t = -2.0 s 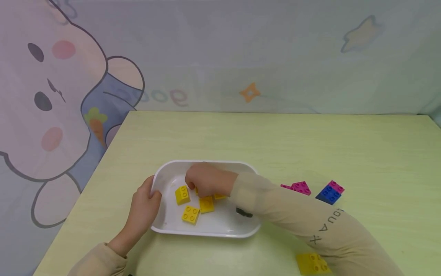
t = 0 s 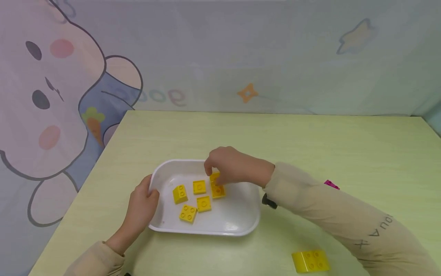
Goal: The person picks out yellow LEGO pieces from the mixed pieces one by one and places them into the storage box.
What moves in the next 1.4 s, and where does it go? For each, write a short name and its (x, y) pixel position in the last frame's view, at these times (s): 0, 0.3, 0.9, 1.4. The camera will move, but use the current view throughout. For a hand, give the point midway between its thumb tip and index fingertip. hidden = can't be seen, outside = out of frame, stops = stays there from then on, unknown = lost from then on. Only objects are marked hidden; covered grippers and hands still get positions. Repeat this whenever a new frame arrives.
right hand: (220, 177) (225, 175) (240, 177) (253, 182)

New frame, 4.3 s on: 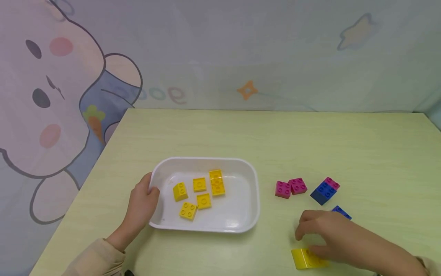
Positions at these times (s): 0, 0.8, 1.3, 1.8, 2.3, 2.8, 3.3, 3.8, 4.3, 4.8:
long yellow curved LEGO brick: (309, 258) (309, 258) (309, 260) (308, 258) (305, 250) (299, 239) (291, 220) (283, 210) (271, 201) (253, 197)
right hand: (300, 240) (300, 256) (298, 257) (297, 256) (296, 246) (294, 236) (288, 219) (284, 210) (272, 200) (257, 196)

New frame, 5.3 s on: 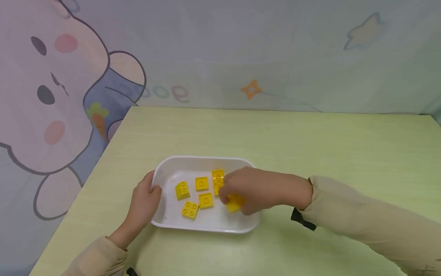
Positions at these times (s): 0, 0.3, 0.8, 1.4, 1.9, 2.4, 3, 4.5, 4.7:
long yellow curved LEGO brick: (237, 202) (232, 204) (224, 207) (218, 213) (217, 216) stops
right hand: (242, 201) (237, 203) (229, 204) (225, 209) (224, 210) (224, 211) (225, 212) (224, 211) (224, 208)

